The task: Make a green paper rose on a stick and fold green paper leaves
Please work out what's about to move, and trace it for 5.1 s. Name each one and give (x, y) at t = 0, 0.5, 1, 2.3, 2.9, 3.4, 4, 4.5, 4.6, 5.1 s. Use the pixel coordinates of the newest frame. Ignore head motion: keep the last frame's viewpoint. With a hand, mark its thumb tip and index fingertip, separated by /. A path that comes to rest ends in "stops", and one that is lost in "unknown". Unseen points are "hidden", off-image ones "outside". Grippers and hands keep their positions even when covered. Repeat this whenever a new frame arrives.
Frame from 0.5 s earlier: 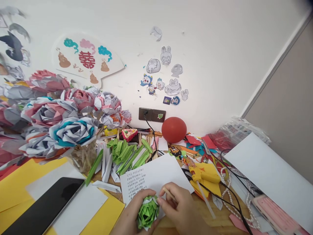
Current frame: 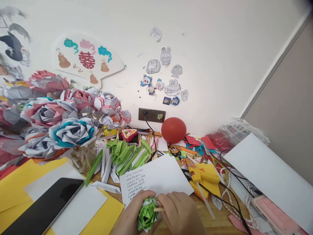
green paper rose: (148, 214) (145, 205) (146, 195) (147, 185) (142, 187) (139, 194) (140, 204) (139, 197) (139, 196) (148, 211)
thin wooden shaping stick: hidden (165, 204) (174, 185) hidden hidden hidden hidden hidden hidden hidden
yellow hot glue gun: (204, 174) (204, 174) (204, 174) (204, 174) (204, 174) (204, 174) (201, 175) (211, 181) (216, 187) outside
left hand: (155, 216)/(156, 196) (150, 210)/(148, 184) (147, 206)/(146, 182) (141, 195)/(143, 170) (140, 187)/(143, 179) (131, 194)/(141, 185) (130, 204)/(143, 194) (124, 199)/(141, 187) (125, 199)/(141, 185) (135, 210)/(152, 200)
right hand: (160, 204)/(158, 202) (159, 203)/(151, 203) (173, 181)/(166, 181) (180, 209)/(177, 217) (215, 182)/(211, 190) (212, 181)/(205, 170) (210, 183)/(203, 170) (215, 183)/(210, 174) (216, 183)/(212, 174) outside

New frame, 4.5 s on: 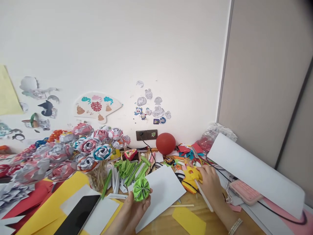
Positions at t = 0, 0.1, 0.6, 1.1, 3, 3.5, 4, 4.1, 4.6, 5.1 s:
green paper rose: (141, 189) (141, 189) (147, 195) (147, 195) (153, 200) (155, 202) (156, 206) (155, 203) (140, 187) (143, 189)
yellow hot glue gun: (193, 174) (194, 176) (178, 210) (178, 213) (197, 178) stops
wooden stem stick: hidden hidden hidden hidden hidden hidden (147, 167) (148, 165) (151, 161) (159, 183)
left hand: (132, 190)/(142, 184) (132, 190)/(142, 183) (138, 193)/(150, 190) (139, 195)/(151, 186) (148, 201)/(151, 201) unknown
right hand: (198, 177)/(195, 171) (196, 175)/(193, 170) (175, 219)/(177, 214) (176, 216)/(180, 219) (162, 167)/(157, 166) (152, 169)/(154, 165) unknown

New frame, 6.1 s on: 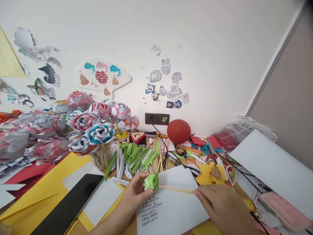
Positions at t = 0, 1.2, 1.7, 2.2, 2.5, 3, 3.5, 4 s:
green paper rose: (151, 183) (161, 214) (169, 208) (198, 197) (199, 183) (199, 155) (195, 159) (195, 160)
wooden stem stick: (177, 189) (182, 204) hidden hidden hidden outside (201, 199) (195, 204)
left hand: (153, 190)/(152, 178) outside/(160, 195) outside/(176, 176) (240, 230)/(211, 184) (240, 210)/(201, 163) (219, 194)/(212, 196) (190, 192)/(186, 192) (184, 195)/(183, 198)
right hand: (197, 190)/(201, 201) (186, 199)/(192, 209) (188, 203)/(186, 217) (211, 209)/(198, 219) (210, 199)/(206, 215) (209, 192)/(198, 211) (222, 177)/(201, 148) (205, 171)/(188, 150)

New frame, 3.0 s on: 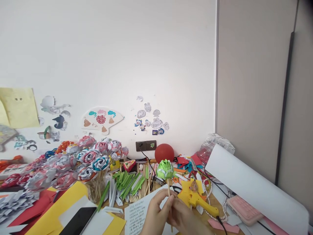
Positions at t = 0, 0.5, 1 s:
wooden stem stick: (170, 199) (160, 195) (156, 195)
left hand: (174, 192)/(176, 199) (161, 198)/(164, 205) (155, 199)/(159, 208)
right hand: (169, 194)/(166, 211) (175, 181)/(170, 165) (162, 177)/(159, 168)

